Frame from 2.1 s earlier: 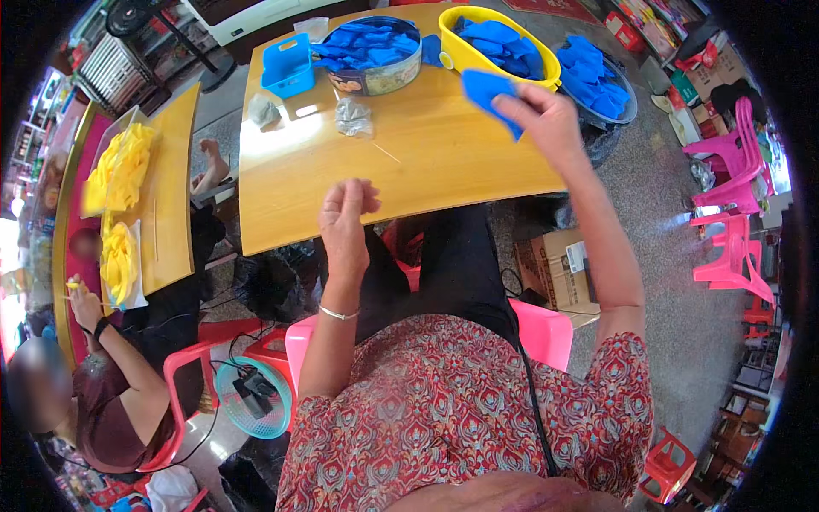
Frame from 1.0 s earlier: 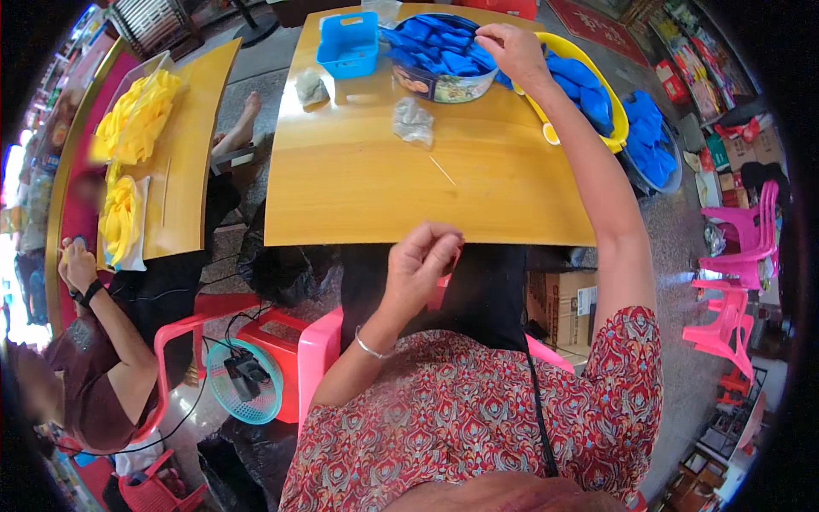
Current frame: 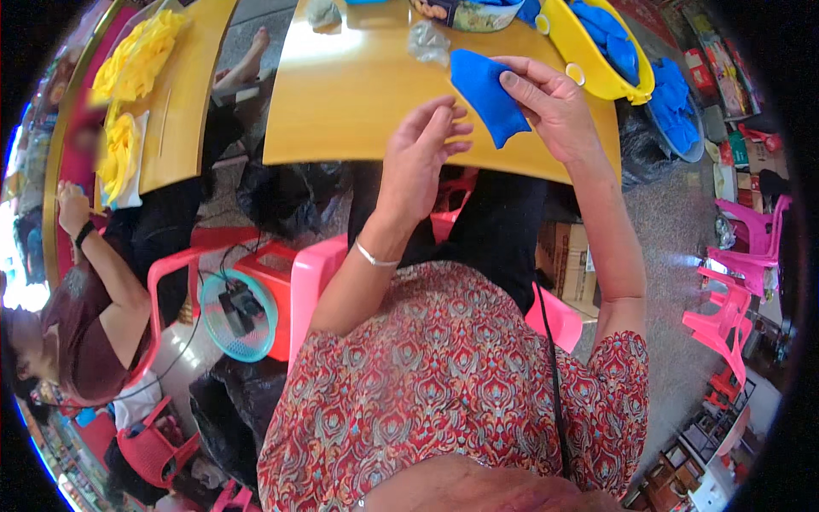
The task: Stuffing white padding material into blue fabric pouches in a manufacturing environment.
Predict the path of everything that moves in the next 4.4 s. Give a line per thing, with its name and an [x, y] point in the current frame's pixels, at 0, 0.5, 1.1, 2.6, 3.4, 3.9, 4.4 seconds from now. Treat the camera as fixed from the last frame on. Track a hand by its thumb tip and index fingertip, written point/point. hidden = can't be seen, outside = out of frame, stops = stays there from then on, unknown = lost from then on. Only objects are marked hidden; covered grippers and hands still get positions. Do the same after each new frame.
blue fabric pouch: [488, 95] [469, 126] [456, 131] [394, 103] [446, 136] [426, 124] [419, 122]
small clear plastic bag of padding: [429, 42] [429, 42] [429, 42] [429, 42] [450, 73] [405, 100] [475, 84]
left hand: [444, 111]/[452, 102] [428, 119]/[443, 122] [432, 125]/[447, 121] [388, 114]/[386, 110] [421, 115]/[409, 93] [414, 110]/[421, 103] [397, 111]/[401, 109]
right hand: [507, 76]/[489, 61] [486, 119]/[474, 100] [480, 129]/[470, 108] [415, 89]/[416, 73] [466, 47]/[452, 39] [458, 100]/[445, 89] [476, 76]/[467, 64]

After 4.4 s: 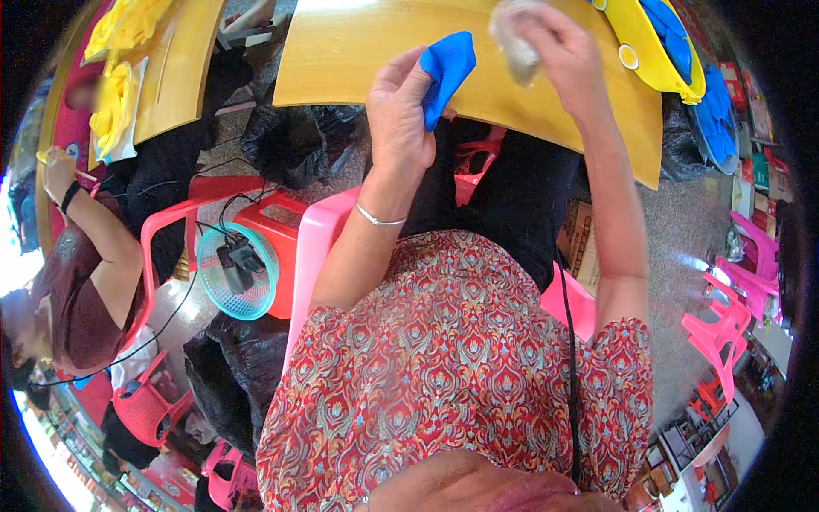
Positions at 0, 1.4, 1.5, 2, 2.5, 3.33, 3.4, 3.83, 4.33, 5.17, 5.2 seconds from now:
blue fabric pouch: [447, 72] [473, 78] [476, 78] [454, 76] [466, 73] [486, 93] [485, 93] [482, 89] [466, 79] stops
small clear plastic bag of padding: [516, 40] [487, 35] [482, 35] [510, 28] [544, 35] stops
left hand: [423, 56]/[426, 55] [451, 64]/[452, 62] [453, 66]/[453, 64] [435, 65]/[437, 65] [443, 64]/[441, 64] [468, 89]/[457, 80] [466, 89]/[456, 81] [465, 86]/[463, 87] [466, 89]/[465, 92] [442, 70]/[456, 64] [443, 71]/[456, 64]
right hand: [518, 31]/[507, 18] [512, 31]/[509, 22] [515, 28]/[512, 29] [524, 13]/[519, 19] [570, 24]/[575, 14] [496, 66]/[488, 55] [497, 65]/[489, 55] [489, 76]/[496, 62] [480, 89]/[480, 81] [486, 81]/[486, 72] [488, 80]/[489, 73]

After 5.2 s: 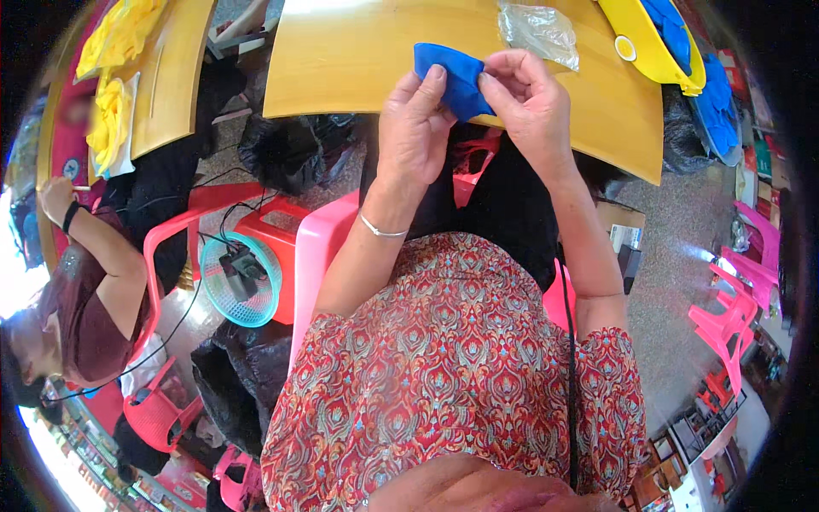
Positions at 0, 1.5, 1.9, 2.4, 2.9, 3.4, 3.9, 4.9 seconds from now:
blue fabric pouch: [456, 79] [431, 70] [423, 74] [442, 79] [466, 58] [462, 58] [458, 55] [478, 66]
small clear plastic bag of padding: [539, 33] [535, 44] [534, 48] [496, 93] [508, 95] [505, 93] [500, 90] [511, 98]
left hand: [434, 69]/[448, 61] [393, 51]/[430, 42] [380, 55]/[421, 44] [399, 50]/[449, 39] [454, 77]/[445, 68] [465, 83]/[459, 81] [471, 83]/[465, 84] [486, 94]/[481, 93]
right hand: [482, 77]/[484, 69] [518, 40]/[518, 15] [526, 40]/[525, 18] [482, 86]/[473, 55] [491, 77]/[493, 57] [485, 76]/[489, 59] [497, 82]/[487, 61] [491, 77]/[496, 53]

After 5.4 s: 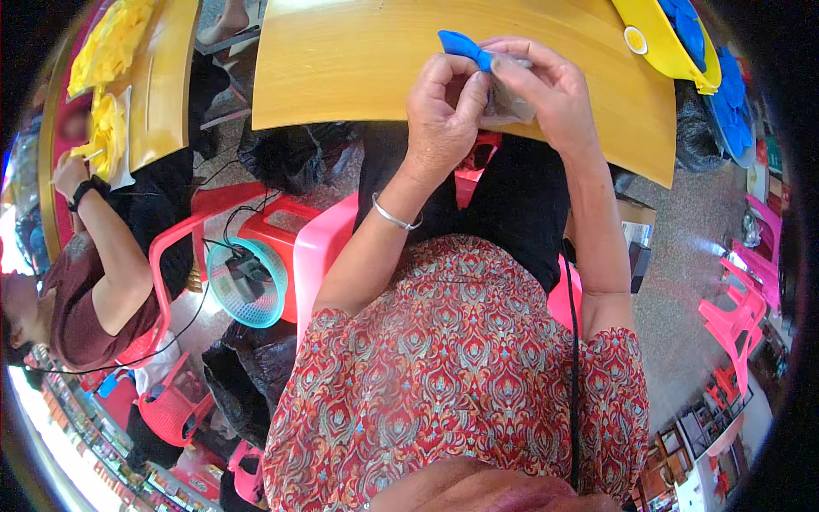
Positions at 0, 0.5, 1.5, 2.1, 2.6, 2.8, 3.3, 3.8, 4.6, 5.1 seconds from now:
blue fabric pouch: [466, 50] [466, 49] [476, 41] [481, 47] [488, 50] [493, 50] [473, 46] [491, 49] [489, 48] [483, 58]
small clear plastic bag of padding: [508, 92] [507, 96] [512, 99] [507, 103] [507, 104] [518, 99] [481, 81] [502, 79] [496, 98] [499, 96]
left hand: [485, 78]/[481, 75] [479, 84]/[472, 83] [482, 71]/[470, 68] [485, 87]/[478, 81] [500, 92]/[489, 80] [500, 86]/[483, 72] [470, 60]/[454, 62] [489, 71]/[476, 56] [485, 71]/[475, 62] [462, 60]/[460, 50]
right hand: [500, 71]/[490, 55] [497, 74]/[485, 48] [499, 59]/[495, 43] [501, 71]/[496, 44] [500, 62]/[511, 45] [508, 61]/[506, 40] [500, 73]/[493, 54] [499, 68]/[499, 42] [500, 68]/[501, 41] [499, 58]/[506, 45]

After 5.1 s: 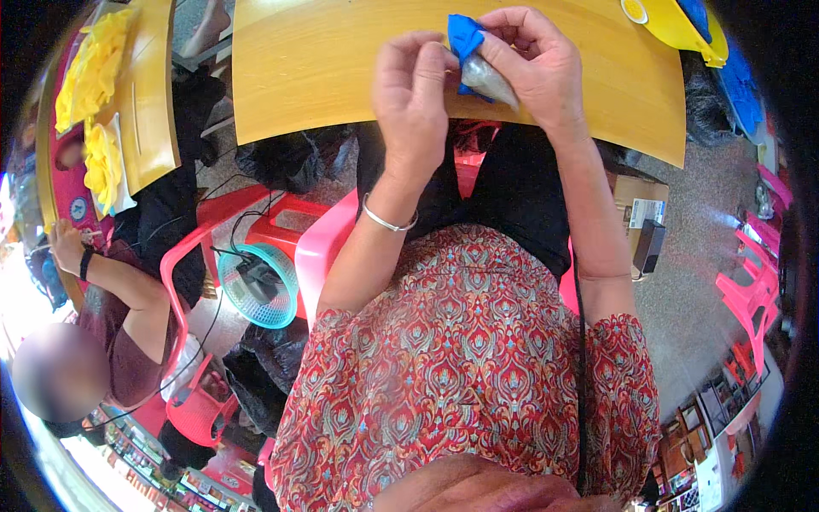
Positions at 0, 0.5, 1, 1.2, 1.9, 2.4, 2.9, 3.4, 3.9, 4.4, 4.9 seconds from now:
blue fabric pouch: [465, 42] [441, 39] [431, 49] [450, 50] [455, 62] [462, 63] [432, 57] [427, 44] [449, 31] [447, 44] [455, 47]
small clear plastic bag of padding: [486, 79] [473, 75] [476, 73] [503, 74] [505, 74] [517, 74] [465, 77] [458, 82] [466, 73] [462, 71] [481, 69]
left hand: [441, 47]/[439, 37] [418, 39]/[442, 33] [433, 57]/[430, 23] [459, 69]/[459, 20] [422, 52]/[451, 14] [476, 79]/[460, 35] [413, 51]/[445, 35] [434, 48]/[433, 11] [444, 56]/[433, 46] [449, 65]/[440, 64] [452, 71]/[444, 68]
right hand: [481, 40]/[487, 26] [467, 64]/[467, 33] [478, 79]/[462, 44] [516, 75]/[485, 39] [482, 81]/[477, 47] [495, 84]/[490, 36] [473, 90]/[452, 59] [464, 98]/[440, 60] [463, 91]/[448, 44] [462, 83]/[453, 49] [473, 71]/[476, 34]

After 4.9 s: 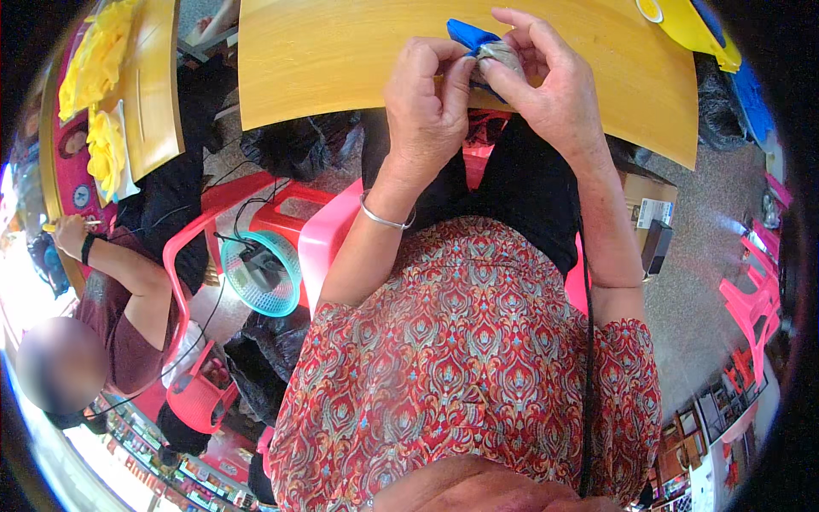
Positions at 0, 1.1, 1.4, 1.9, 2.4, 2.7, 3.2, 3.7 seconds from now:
blue fabric pouch: [471, 36] [484, 34] [488, 34] [487, 31] [490, 32] [494, 35] [491, 32] [503, 39]
small clear plastic bag of padding: [498, 60] [523, 50] [524, 51] [526, 45] [524, 42] [531, 43] [524, 36] [539, 37]
left hand: [468, 61]/[460, 57] [481, 55]/[471, 57] [481, 57]/[473, 54] [502, 71]/[470, 23] [493, 70]/[476, 71] [485, 82]/[477, 80] [477, 69]/[465, 61] [522, 100]/[520, 91]
right hand: [489, 61]/[493, 24] [506, 57]/[504, 22] [507, 54]/[511, 25] [516, 43]/[519, 13] [511, 46]/[510, 22] [515, 46]/[518, 30] [510, 36]/[506, 5] [521, 39]/[519, 20]

